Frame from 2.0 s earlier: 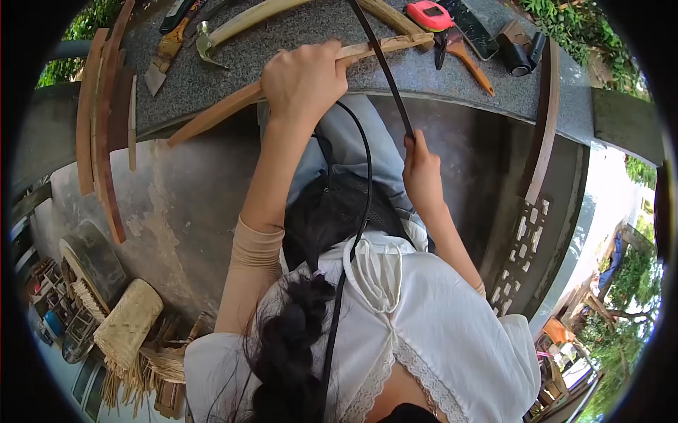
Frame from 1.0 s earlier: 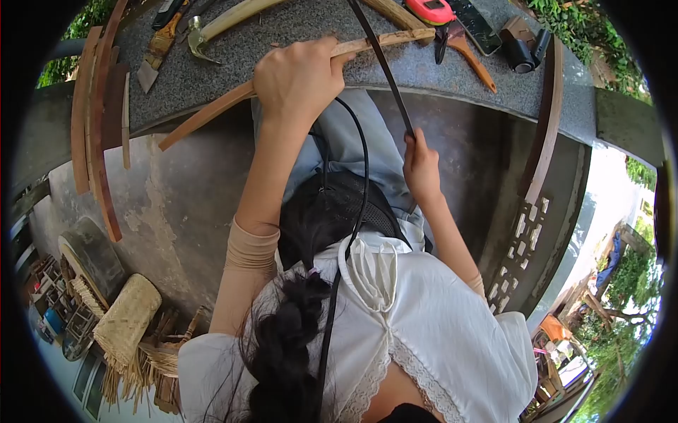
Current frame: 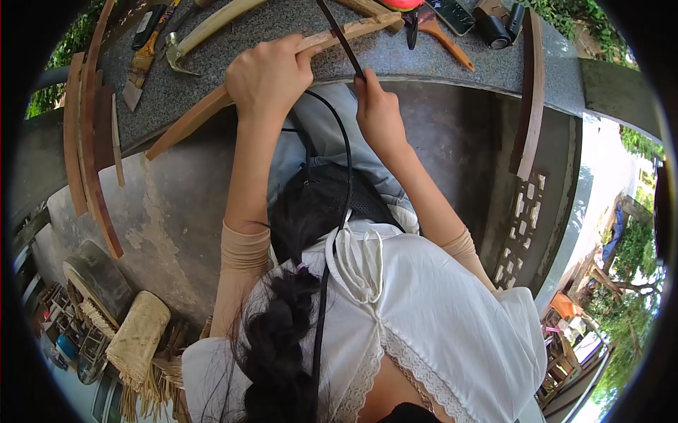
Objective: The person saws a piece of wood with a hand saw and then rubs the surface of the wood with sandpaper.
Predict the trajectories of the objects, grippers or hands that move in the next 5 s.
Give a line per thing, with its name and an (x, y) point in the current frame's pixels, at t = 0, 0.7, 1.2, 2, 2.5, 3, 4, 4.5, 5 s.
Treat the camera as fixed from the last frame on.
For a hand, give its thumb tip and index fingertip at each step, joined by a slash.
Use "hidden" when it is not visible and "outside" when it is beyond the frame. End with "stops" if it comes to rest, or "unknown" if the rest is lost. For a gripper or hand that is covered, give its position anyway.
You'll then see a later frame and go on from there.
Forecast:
long dark flat metal file: (334, 24) (351, 47) (338, 25) (339, 29) (345, 40) (356, 59) (337, 29) (344, 45) (345, 56)
left hand: (314, 50)/(298, 48) (316, 54)/(300, 54) (313, 51)/(297, 51) (309, 50)/(294, 53) (312, 49)/(296, 43) (306, 44)/(291, 37) (306, 55)/(295, 57) (312, 63)/(303, 55) (303, 77)/(307, 63)
right hand: (357, 87)/(361, 83) (375, 109)/(375, 106) (360, 85)/(363, 78) (364, 89)/(363, 85) (367, 100)/(368, 94) (379, 127)/(380, 119) (360, 92)/(362, 86) (371, 105)/(375, 101) (378, 122)/(378, 118)

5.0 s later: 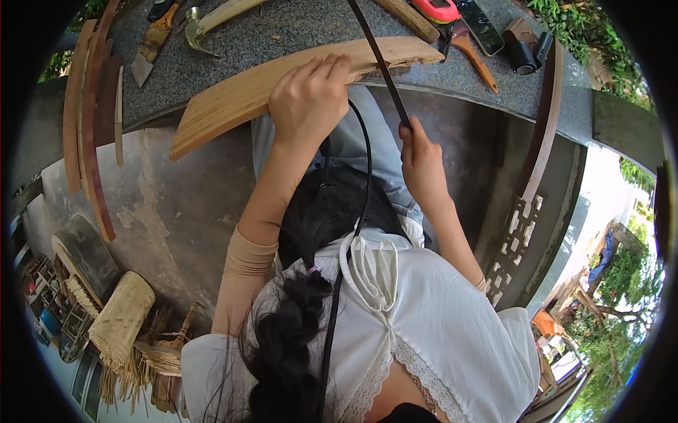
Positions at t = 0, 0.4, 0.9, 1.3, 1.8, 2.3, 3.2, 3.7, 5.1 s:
light wooden plank: (295, 72) (293, 71) (295, 66) (296, 66) (298, 64) (299, 63) (300, 62) (299, 59) (298, 51)
long dark flat metal file: (380, 60) (382, 56) (392, 50) (412, 48) (401, 48) (382, 41) (385, 39) (382, 25) (382, 3)
left hand: (336, 75)/(343, 61) (334, 72)/(341, 60) (337, 69)/(343, 53) (349, 63)/(345, 51) (349, 61)/(347, 48) (355, 60)/(346, 46) (353, 57)/(344, 44) (352, 53)/(341, 43) (351, 45)/(336, 36)
right hand: (403, 133)/(404, 129) (409, 124)/(402, 145) (409, 125)/(407, 127) (412, 125)/(414, 122) (411, 123)/(414, 121) (412, 117)/(413, 116) (407, 107)/(403, 115) (400, 87)/(394, 108) (393, 64)/(385, 86)

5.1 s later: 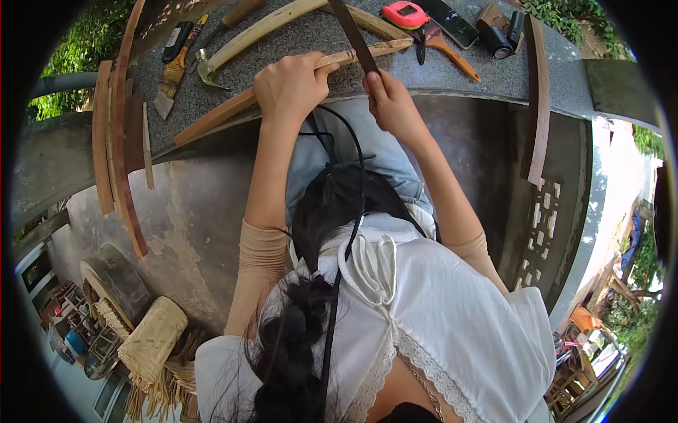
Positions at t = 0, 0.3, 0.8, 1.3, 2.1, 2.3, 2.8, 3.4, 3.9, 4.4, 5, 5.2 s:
long dark flat metal file: (349, 24) (351, 30) (359, 45) (357, 42) (369, 30) (351, 43) (355, 50) (346, 36) (362, 58) (364, 63) (344, 41) (360, 61)
right hand: (369, 74)/(368, 94) (372, 79)/(371, 98) (384, 93)/(380, 114) (388, 88)/(382, 110) (396, 85)/(400, 85) (381, 98)/(385, 97) (384, 110)/(388, 110) (370, 89)/(375, 88) (386, 115)/(392, 116) (389, 127)/(394, 127) (374, 95)/(379, 93) (387, 124)/(392, 123)

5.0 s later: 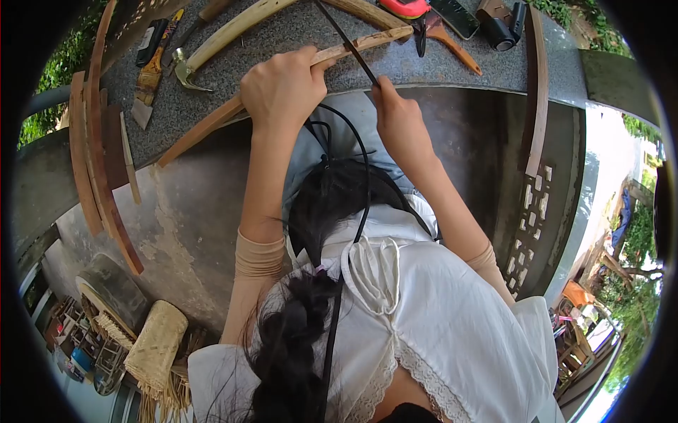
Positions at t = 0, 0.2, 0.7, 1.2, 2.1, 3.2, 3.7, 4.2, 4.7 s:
light wooden plank: (281, 77) (278, 77) (282, 78) (284, 81) (281, 79) (287, 97) (290, 86) (289, 85) (286, 82)
long dark flat metal file: (341, 34) (358, 56) (360, 56) (364, 60) (365, 68) (366, 68) (360, 57) (405, 31) (379, 38)
left hand: (326, 61)/(308, 61) (323, 59)/(308, 57) (327, 60)/(310, 60) (333, 66)/(317, 63) (326, 63)/(310, 60) (327, 96)/(331, 82) (334, 87)/(334, 71) (340, 77)/(330, 64) (336, 66)/(322, 61)
right hand: (375, 93)/(380, 91) (389, 124)/(393, 123) (386, 123)/(390, 118) (390, 125)/(394, 120) (396, 132)/(399, 129) (398, 140)/(395, 157) (402, 129)/(405, 127) (421, 103)/(424, 102) (403, 104)/(401, 117)

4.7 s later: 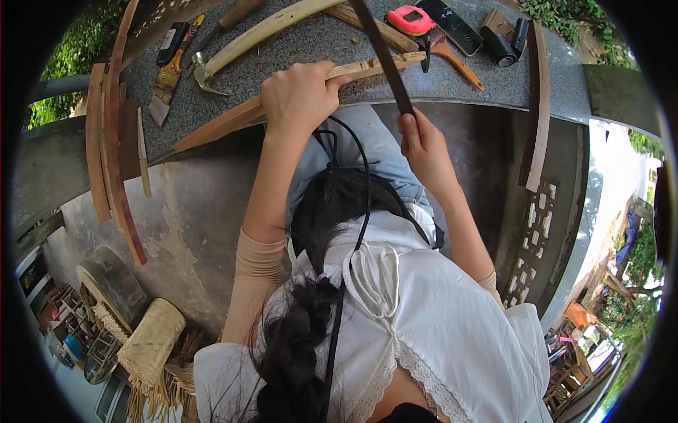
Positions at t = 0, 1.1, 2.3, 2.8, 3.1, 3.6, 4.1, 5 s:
long dark flat metal file: (383, 54) (363, 44) (366, 60) (354, 41) (363, 59) (354, 48) (362, 65) (362, 74)
left hand: (344, 79)/(331, 74) (349, 81)/(335, 75) (346, 83)/(333, 78) (341, 82)/(325, 83) (345, 84)/(328, 84) (340, 84)/(325, 83) (338, 79)/(323, 79) (331, 73)/(317, 75)
right hand: (404, 116)/(402, 129) (383, 96)/(382, 118) (386, 115)/(385, 137) (372, 82)/(372, 104) (383, 109)/(382, 131) (372, 87)/(371, 110) (383, 119)/(382, 142) (386, 137)/(385, 160)

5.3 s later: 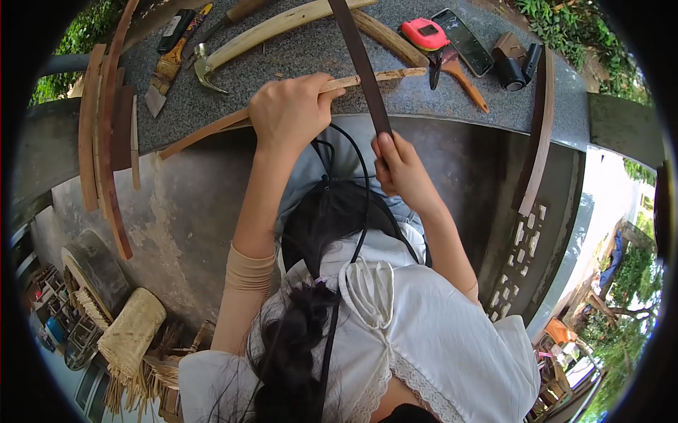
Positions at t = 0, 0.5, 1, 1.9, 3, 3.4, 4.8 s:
long dark flat metal file: (361, 62) (368, 86) (364, 74) (360, 59) (361, 80) (359, 75) (359, 90)
left hand: (337, 89)/(326, 81) (334, 91)/(325, 84) (339, 99)/(329, 92) (334, 104)/(336, 91) (334, 93)/(327, 84) (332, 94)/(325, 85) (322, 92)/(315, 84)
right hand: (381, 134)/(380, 156) (388, 160)/(385, 181) (382, 134)/(381, 158) (375, 114)/(372, 136) (379, 145)/(379, 166) (375, 128)/(374, 151) (380, 162)/(378, 183)

